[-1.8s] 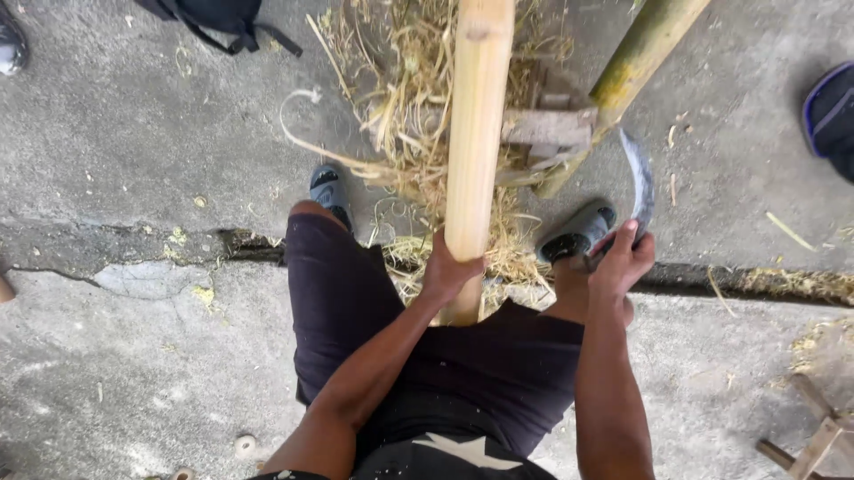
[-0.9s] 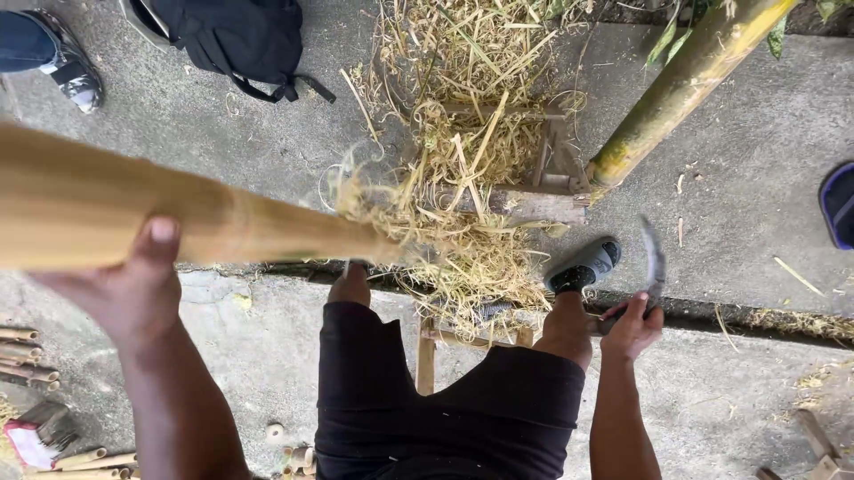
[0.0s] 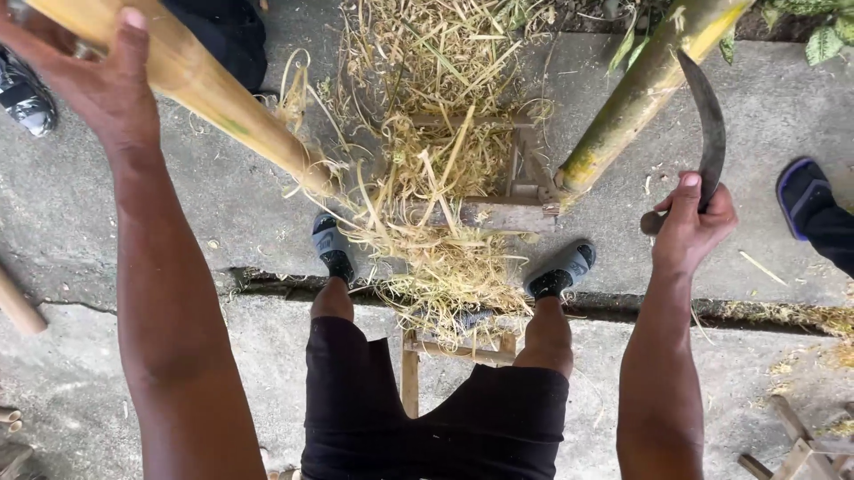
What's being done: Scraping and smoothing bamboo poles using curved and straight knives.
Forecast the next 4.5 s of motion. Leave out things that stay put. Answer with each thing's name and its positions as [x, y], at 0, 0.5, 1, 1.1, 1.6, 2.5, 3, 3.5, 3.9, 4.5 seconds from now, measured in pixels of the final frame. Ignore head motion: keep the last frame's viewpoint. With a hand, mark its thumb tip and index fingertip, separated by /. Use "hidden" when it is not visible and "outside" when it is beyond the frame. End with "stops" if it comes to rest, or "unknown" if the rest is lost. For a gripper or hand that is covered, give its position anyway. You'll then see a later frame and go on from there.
peeled pale bamboo pole: [207, 87] [218, 107] [182, 108] [200, 123] [160, 156] [225, 123] [254, 129] [257, 184] stops
green bamboo pole: [643, 91] [643, 91] [643, 91] [643, 91] [643, 91] [643, 91] [643, 91] [628, 129] [616, 167] [542, 221]
curved knife: [710, 144] [756, 164] [726, 245] [715, 241] [737, 219] [770, 190] [765, 189] [794, 155] outside [628, 149]
left hand: [155, 53]/[23, 4] [640, 68]/outside [166, 62]/[78, 73] [87, 35]/[21, 48] [113, 112]/[4, 102] [220, 63]/[128, 8] [230, 39]/[124, 9] [668, 136]/[599, 66] [663, 169]/[610, 110] [537, 354]/[507, 295]
right hand: [694, 174]/[678, 187] [718, 197]/[706, 195] [698, 262]/[690, 267] [689, 259]/[683, 264] [707, 241]/[697, 249] [736, 222]/[724, 224] [730, 218]/[718, 218] [754, 176]/[742, 179] [811, 136]/[806, 133] [579, 213]/[591, 188]

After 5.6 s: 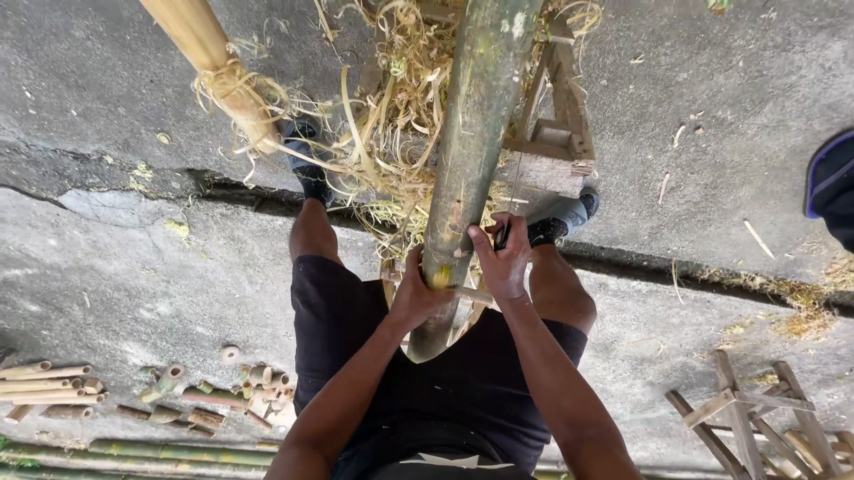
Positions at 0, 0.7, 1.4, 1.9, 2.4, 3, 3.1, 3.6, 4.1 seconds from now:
green bamboo pole: [467, 167] [484, 203] [497, 203] [486, 237] [485, 223] [486, 213] [485, 203] [472, 204] [482, 204]
curved knife: [503, 229] [551, 164] [542, 141] [552, 138] [533, 118] [533, 105] [536, 70] [525, 74] [520, 87]
left hand: [466, 295]/[428, 246] [488, 304]/[436, 247] [503, 261]/[441, 220] [505, 263]/[443, 223] [503, 266]/[440, 226] [504, 260]/[442, 220] [504, 259]/[443, 219] [495, 263]/[435, 222] [498, 261]/[435, 223]
right hand: [471, 228]/[496, 218] [517, 210]/[541, 195] [543, 182]/[541, 165] [546, 156]/[541, 166] [543, 153]/[546, 162] [543, 139]/[548, 148] [544, 140]/[550, 149] [537, 132]/[537, 134] [535, 140]/[537, 147]

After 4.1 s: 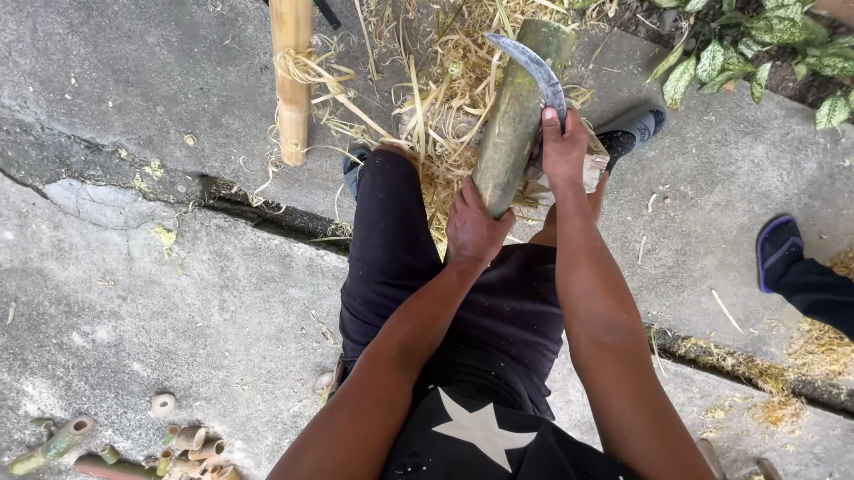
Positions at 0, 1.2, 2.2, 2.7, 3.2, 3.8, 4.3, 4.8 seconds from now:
green bamboo pole: [514, 133] [507, 169] [498, 180] [521, 126] [526, 128] [526, 121] [510, 109] [507, 95]
curved knife: [540, 71] [571, 98] [547, 116] hidden hidden [610, 88] [556, 105] [558, 102]
left hand: [512, 215]/[463, 176] [451, 269]/[466, 255] [533, 115]/[516, 61] [538, 164]/[509, 111] [543, 165]/[513, 115] [537, 157]/[508, 111] [526, 142]/[497, 97] [526, 118]/[494, 70]
right hand: [548, 109]/[546, 124] [563, 102]/[560, 119] [559, 143]/[555, 143] unknown

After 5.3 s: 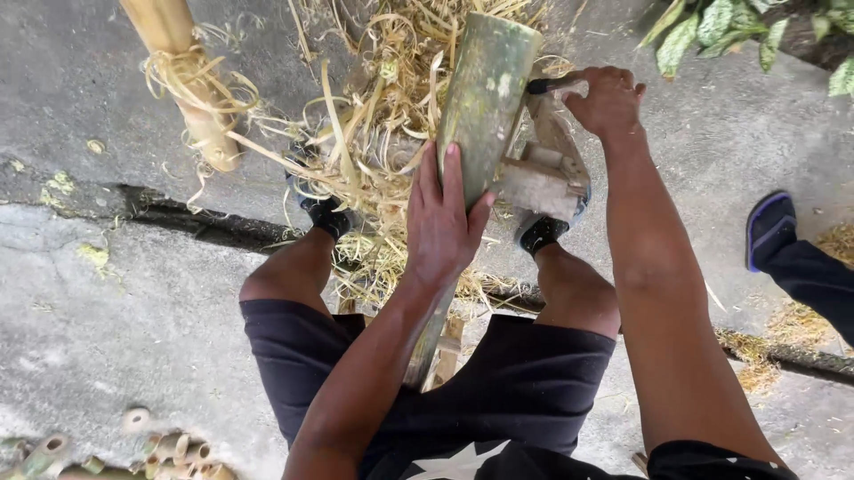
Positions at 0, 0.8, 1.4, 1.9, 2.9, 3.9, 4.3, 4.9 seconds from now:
green bamboo pole: [464, 167] [463, 306] [463, 306] [463, 306] [475, 225] [447, 287] [448, 290] [454, 290]
long straight knife: hidden hidden hidden outside [431, 205] [429, 266] [410, 281] [429, 227]
left hand: [494, 195]/[451, 143] [291, 366]/[302, 355] [352, 418]/[354, 406] [309, 435]/[316, 442] [460, 321]/[407, 287] [461, 329]/[412, 294] stops
right hand: [568, 97]/[587, 74] [411, 452]/[410, 428] outside outside [499, 283]/[516, 271] [475, 306]/[503, 305] [470, 311]/[496, 310] [474, 291]/[496, 291]

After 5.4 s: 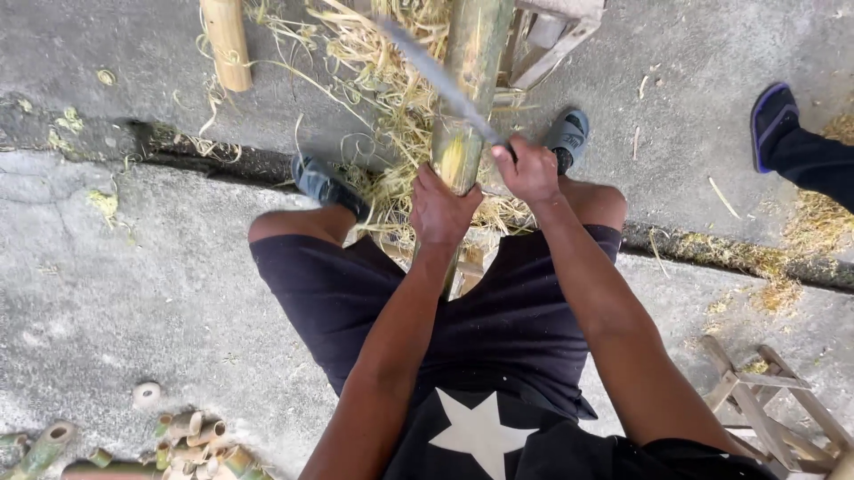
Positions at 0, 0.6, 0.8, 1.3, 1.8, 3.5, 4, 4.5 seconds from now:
green bamboo pole: [466, 120] [480, 79] [493, 72] [511, 1] outside [632, 133] [648, 95] [663, 29]
long straight knife: [447, 87] [488, 26] [495, 22] [596, 135] [564, 184] [816, 174] [829, 114] [723, 62]
left hand: [479, 185]/[419, 159] [489, 180]/[430, 151] [492, 178]/[433, 147] [511, 124]/[451, 80] outside [443, 194]/[459, 211] [490, 214]/[485, 171] [534, 225]/[498, 190]
right hand: [494, 144]/[510, 149] [502, 107]/[510, 122] [510, 118]/[517, 126] [553, 180]/[555, 192] [539, 193]/[535, 206] outside outside unknown

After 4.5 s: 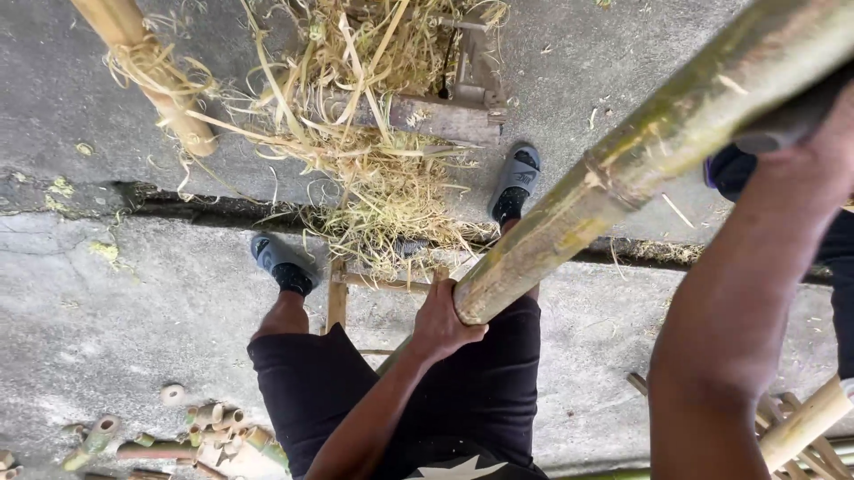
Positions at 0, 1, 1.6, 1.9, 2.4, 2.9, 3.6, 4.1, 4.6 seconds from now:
green bamboo pole: [607, 180] [418, 182] [416, 190] [412, 201] [409, 217] [419, 214] [420, 218] [425, 205] [423, 209]
long straight knife: [655, 250] [512, 121] [371, 275] [367, 242] [455, 163] [381, 238] [404, 161] [379, 253] [387, 179]
left hand: [486, 337]/[457, 289] [412, 318]/[374, 284] [424, 294]/[372, 271] [424, 293]/[370, 268] [424, 289]/[373, 262] [426, 288]/[372, 263] [431, 290]/[378, 261] stops

